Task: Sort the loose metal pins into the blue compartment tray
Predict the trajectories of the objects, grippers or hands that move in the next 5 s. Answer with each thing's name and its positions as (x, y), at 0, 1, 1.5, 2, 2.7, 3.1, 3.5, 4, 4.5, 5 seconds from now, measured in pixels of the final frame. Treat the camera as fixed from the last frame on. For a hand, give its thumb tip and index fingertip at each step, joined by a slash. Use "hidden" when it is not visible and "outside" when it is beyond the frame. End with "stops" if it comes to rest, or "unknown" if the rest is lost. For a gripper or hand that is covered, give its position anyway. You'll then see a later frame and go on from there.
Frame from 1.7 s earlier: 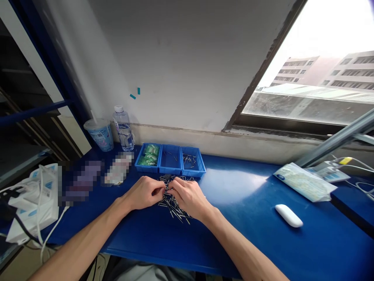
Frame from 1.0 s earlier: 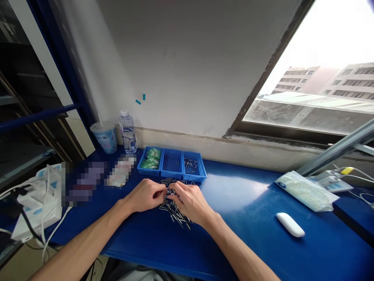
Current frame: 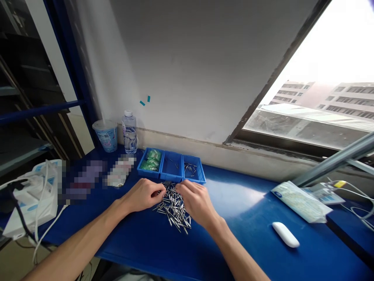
left hand: (163, 192)/(162, 199) (159, 187)/(158, 190) (164, 191)/(163, 192) (160, 189)/(161, 195) (158, 196)/(152, 200) (158, 195)/(152, 200) (158, 197)/(153, 201) (158, 197)/(153, 202) stops
right hand: (182, 189)/(175, 193) (170, 191)/(174, 199) (168, 192)/(167, 191) (170, 191)/(167, 191) (165, 195)/(167, 195) (165, 195)/(168, 198) (163, 197)/(167, 197) (165, 198)/(168, 197) (164, 198)/(166, 195) (164, 198)/(167, 199)

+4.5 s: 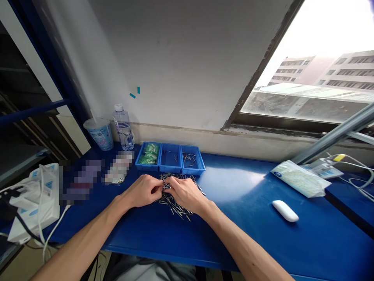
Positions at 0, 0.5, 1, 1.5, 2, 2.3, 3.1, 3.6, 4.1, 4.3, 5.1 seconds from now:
metal pin: hidden hidden hidden (165, 178) (177, 168) hidden hidden hidden hidden hidden hidden
left hand: (159, 189)/(154, 195) (159, 190)/(156, 196) (159, 188)/(153, 193) (159, 177)/(161, 181) (158, 187)/(160, 186) (158, 187)/(157, 190) (162, 186)/(162, 187) (163, 187)/(166, 188) (163, 183)/(166, 183) (162, 183)/(166, 186) (162, 186)/(164, 192)
right hand: (165, 189)/(167, 186) (164, 189)/(168, 190) (165, 186)/(167, 189) (173, 181)/(170, 185) (180, 169)/(177, 166) (168, 187)/(171, 192) (169, 186)/(169, 190) (166, 187)/(166, 187) (169, 183)/(168, 185) (169, 183)/(169, 187) (167, 184)/(170, 189)

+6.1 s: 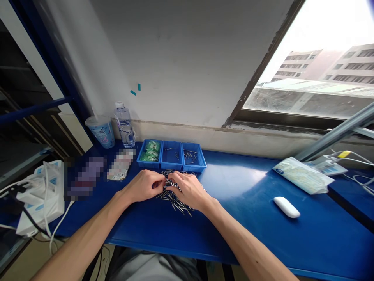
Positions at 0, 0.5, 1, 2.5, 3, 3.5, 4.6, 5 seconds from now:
metal pin: hidden hidden hidden (166, 179) (201, 176) (180, 172) hidden hidden
left hand: (162, 183)/(159, 190) (162, 182)/(159, 189) (162, 183)/(158, 189) (163, 182)/(160, 190) (161, 176)/(163, 176) (160, 179)/(160, 181) (163, 179)/(168, 184) (164, 182)/(165, 188)
right hand: (168, 183)/(169, 182) (168, 181)/(169, 183) (168, 182)/(169, 183) (167, 181)/(169, 183) (204, 176)/(196, 172) (182, 170)/(181, 176) (171, 179)/(170, 181) (170, 180)/(170, 182)

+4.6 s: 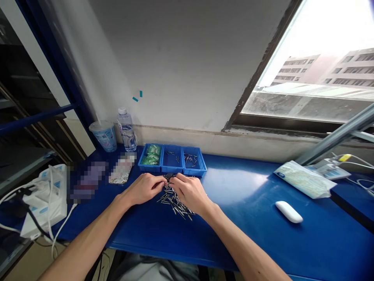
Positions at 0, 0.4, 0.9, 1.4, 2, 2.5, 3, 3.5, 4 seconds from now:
left hand: (164, 183)/(169, 188) (164, 186)/(165, 192) (165, 186)/(164, 192) (165, 188)/(163, 195) stops

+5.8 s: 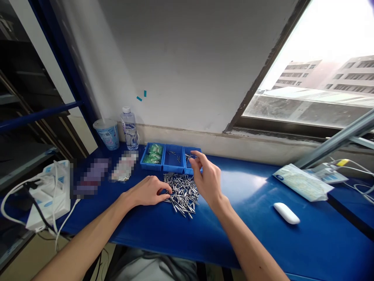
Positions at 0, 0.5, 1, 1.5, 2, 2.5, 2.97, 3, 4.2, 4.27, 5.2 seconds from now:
left hand: (169, 196)/(171, 195) (169, 191)/(169, 195) (166, 181)/(167, 182) (168, 183)/(170, 185) (169, 184)/(170, 188) (170, 184)/(171, 188) (168, 182)/(170, 184) (168, 182)/(169, 184) (167, 178)/(167, 181) (167, 178)/(167, 181) (169, 182)/(170, 185)
right hand: (194, 162)/(190, 158) (174, 183)/(172, 189) (173, 182)/(171, 183) (173, 182)/(172, 185) (172, 184)/(170, 186) (175, 182)/(174, 187) (178, 179)/(175, 184) (178, 179)/(175, 184) (176, 178)/(175, 184) (175, 179)/(175, 186) (170, 181)/(172, 188)

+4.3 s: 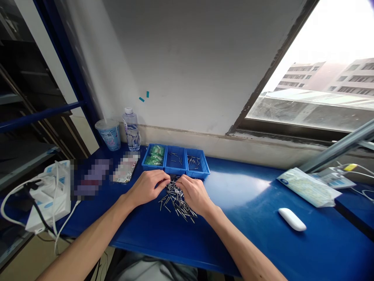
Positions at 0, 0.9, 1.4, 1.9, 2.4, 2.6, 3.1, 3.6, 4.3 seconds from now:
metal pin: hidden hidden hidden hidden (173, 181) (174, 181) (175, 181) (228, 165) (202, 163)
left hand: (170, 180)/(169, 183) (171, 185)/(172, 188) (169, 184)/(171, 187) (170, 182)/(169, 187) (169, 180)/(168, 184) (170, 182)/(171, 185) (169, 179)/(168, 183) (167, 182)/(169, 185) (170, 198)/(166, 193)
right hand: (178, 181)/(178, 189) (173, 184)/(175, 191) (174, 183)/(171, 185) (175, 182)/(173, 185) (179, 179)/(176, 184) (179, 180)/(177, 186) (181, 179)/(179, 184) (229, 170)/(233, 168) (203, 164)/(202, 167)

